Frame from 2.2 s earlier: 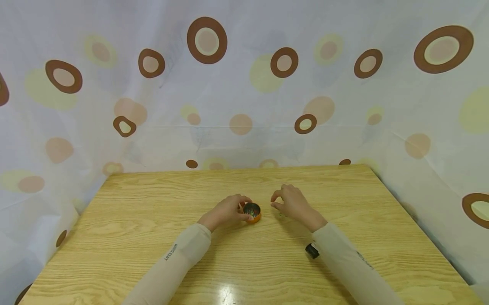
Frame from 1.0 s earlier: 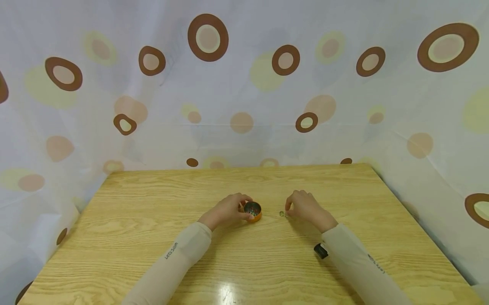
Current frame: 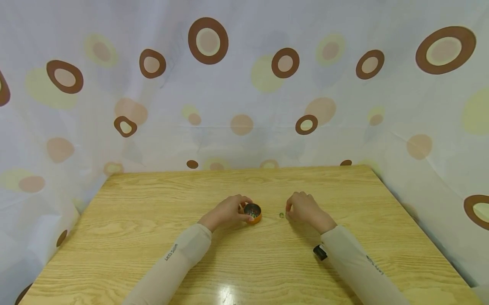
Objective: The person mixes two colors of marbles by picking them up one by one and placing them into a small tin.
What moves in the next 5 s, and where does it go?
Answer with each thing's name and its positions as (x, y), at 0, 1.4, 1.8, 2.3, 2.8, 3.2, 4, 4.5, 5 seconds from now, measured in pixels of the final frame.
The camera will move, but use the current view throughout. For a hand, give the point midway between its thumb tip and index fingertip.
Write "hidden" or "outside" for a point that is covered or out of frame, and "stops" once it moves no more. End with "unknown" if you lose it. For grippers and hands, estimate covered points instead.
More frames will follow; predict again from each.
green glass marble: (287, 213) (270, 202) (265, 202) (259, 204) (258, 205) (255, 205) (255, 210) stops
right hand: (291, 211) (274, 202) (269, 202) (264, 203) (262, 204) (260, 204) (259, 203) (263, 201) (268, 201)

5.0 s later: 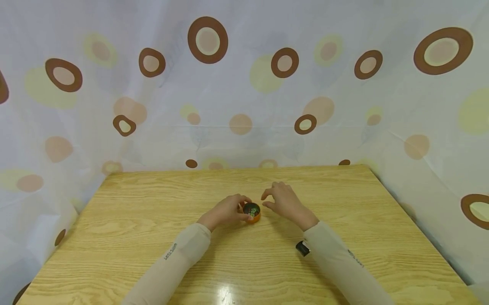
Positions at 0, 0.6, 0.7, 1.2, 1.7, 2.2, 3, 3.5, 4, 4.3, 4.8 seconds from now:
green glass marble: hidden hidden hidden hidden (280, 213) (279, 212) (268, 204) (261, 204) (256, 205) (255, 208) (253, 210)
right hand: (267, 201) (275, 204) (276, 205) (281, 208) (285, 212) (283, 212) (272, 204) (265, 203) (261, 205) (258, 207) (257, 207)

